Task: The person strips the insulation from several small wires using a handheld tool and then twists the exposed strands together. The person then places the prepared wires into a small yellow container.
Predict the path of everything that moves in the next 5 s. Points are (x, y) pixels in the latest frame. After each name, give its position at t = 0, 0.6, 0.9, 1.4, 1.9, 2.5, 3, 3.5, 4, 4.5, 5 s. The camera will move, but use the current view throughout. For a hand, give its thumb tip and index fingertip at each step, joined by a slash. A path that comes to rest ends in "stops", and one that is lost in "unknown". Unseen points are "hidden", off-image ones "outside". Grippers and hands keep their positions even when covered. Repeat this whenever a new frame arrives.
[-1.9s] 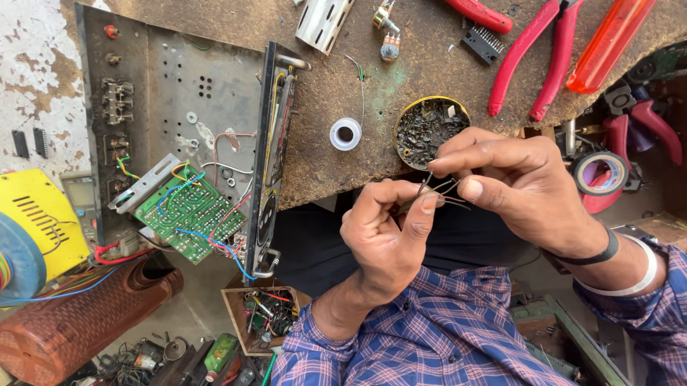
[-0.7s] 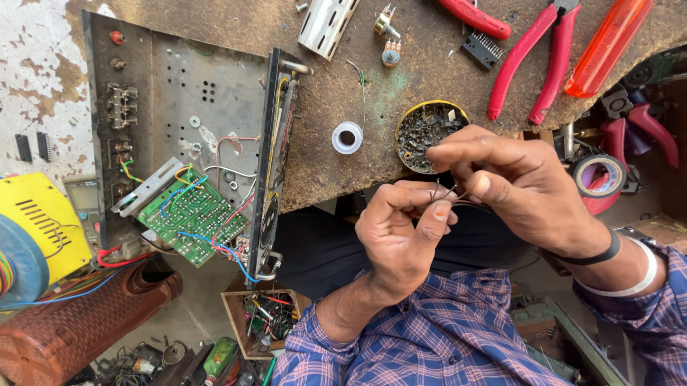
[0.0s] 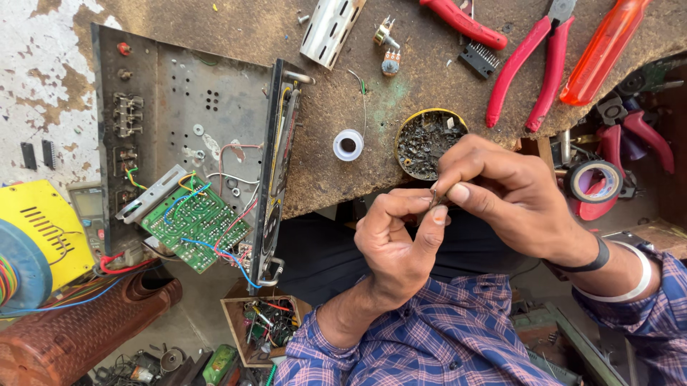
small round yellow tin of dark flux: (432, 145) (428, 148) (425, 153) (432, 174) (431, 174) (431, 179) (432, 182) (446, 172) (441, 169) (433, 176) (433, 177)
bunch of short thin wires: (437, 199) (395, 196) (422, 192) (391, 174) (390, 172) (391, 175) (395, 172) (389, 175) (395, 189) (395, 182) (396, 179)
left hand: (440, 209)/(425, 202) (397, 192)/(388, 186) (429, 185)/(420, 175) (391, 174)/(382, 167) (392, 168)/(383, 166) (394, 170)/(386, 169) (400, 167)/(391, 164) (383, 176)/(383, 174) (384, 183)/(386, 189) (390, 172)/(388, 178) (396, 165)/(390, 173)
right hand: (456, 190)/(443, 186) (442, 191)/(439, 103) (433, 193)/(444, 106) (423, 215)/(478, 107) (420, 205)/(484, 128) (415, 208)/(474, 144) (420, 209)/(470, 156) (433, 204)/(507, 134) (434, 199)/(532, 135) (431, 199)/(501, 151) (428, 202)/(500, 161)

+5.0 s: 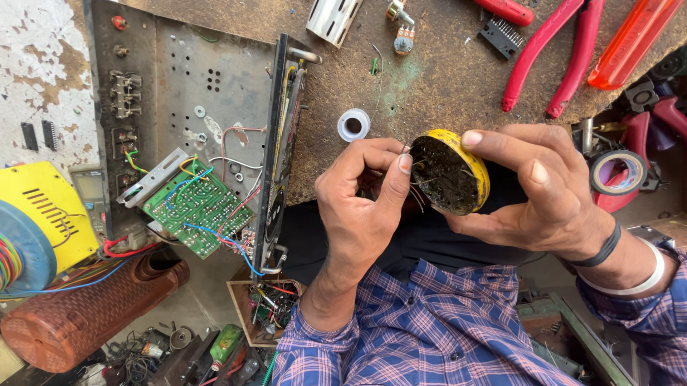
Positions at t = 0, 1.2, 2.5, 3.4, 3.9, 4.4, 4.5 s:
small round yellow tin of dark flux: (449, 173) (446, 173) (446, 183) (446, 184) (439, 188) stops
left hand: (408, 157)/(400, 165) (406, 160)/(401, 151) (409, 166)/(399, 166) (406, 172)/(402, 170) (402, 173)/(397, 180) (407, 169)/(401, 175) (407, 168)/(401, 174)
right hand: (439, 197)/(529, 159) (434, 198)/(527, 170) (435, 206)/(529, 187) (434, 209)/(525, 190) (433, 218)/(511, 198) (431, 218)/(506, 203) (431, 219)/(506, 205)

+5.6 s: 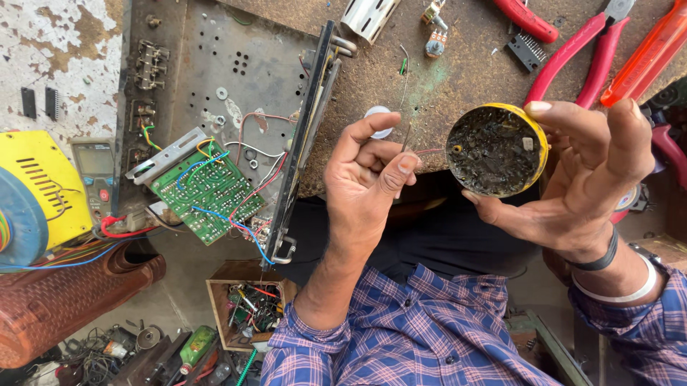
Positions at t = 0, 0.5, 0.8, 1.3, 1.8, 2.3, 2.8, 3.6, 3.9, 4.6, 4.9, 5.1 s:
small round yellow tin of dark flux: (496, 150) (501, 157) (494, 158) (487, 163) (487, 165) (486, 167) (484, 167) (482, 172) (478, 176) (492, 181) (501, 177) (505, 173)
bunch of short thin wires: (407, 153) (392, 153) (397, 152) (415, 167) (419, 175) (416, 173) (412, 170) (419, 171) (418, 172) (425, 182) (422, 175) (422, 175)
left hand: (407, 160)/(393, 124) (387, 150)/(371, 101) (405, 156)/(365, 109) (424, 175)/(375, 141) (432, 181)/(394, 144) (430, 180)/(392, 147) (425, 178)/(390, 148) (433, 177)/(402, 139) (433, 176)/(404, 141) (439, 187)/(414, 145) (432, 184)/(413, 152) (425, 178)/(413, 156)
right hand: (469, 185)/(622, 112) (473, 194)/(634, 121) (469, 198)/(615, 122) (463, 204)/(607, 126) (461, 196)/(602, 146) (461, 198)/(592, 150) (456, 195)/(582, 152) (458, 195)/(568, 163) (456, 202)/(567, 175) (460, 207)/(605, 202) (461, 198)/(617, 196) (464, 192)/(622, 195)

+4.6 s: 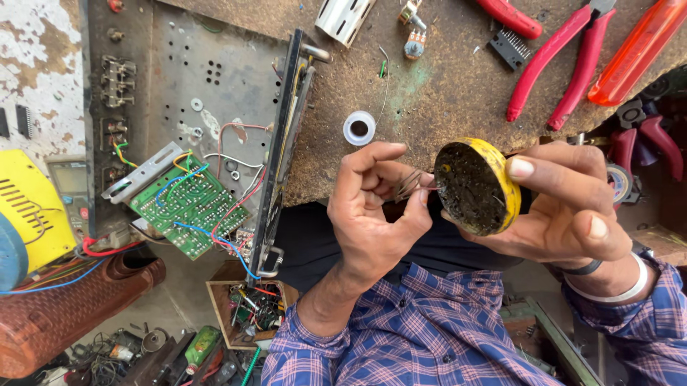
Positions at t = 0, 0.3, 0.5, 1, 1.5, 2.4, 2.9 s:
small round yellow tin of dark flux: (477, 187) (485, 182) (489, 179) (517, 192) (493, 182) (487, 185) (472, 190)
bunch of short thin wires: (410, 186) (406, 178) (407, 178) (405, 168) (411, 178) (420, 189) (410, 187)
left hand: (425, 190)/(397, 148) (418, 187)/(397, 154) (410, 182)/(398, 158) (411, 181)/(397, 161) (420, 184)/(407, 169) (428, 191)/(414, 183) (423, 187)/(389, 152)
right hand: (448, 210)/(589, 216) (448, 201)/(602, 208) (450, 195)/(608, 207) (471, 204)/(656, 205) (459, 207)/(620, 186) (451, 207)/(612, 203) (452, 219)/(575, 214)

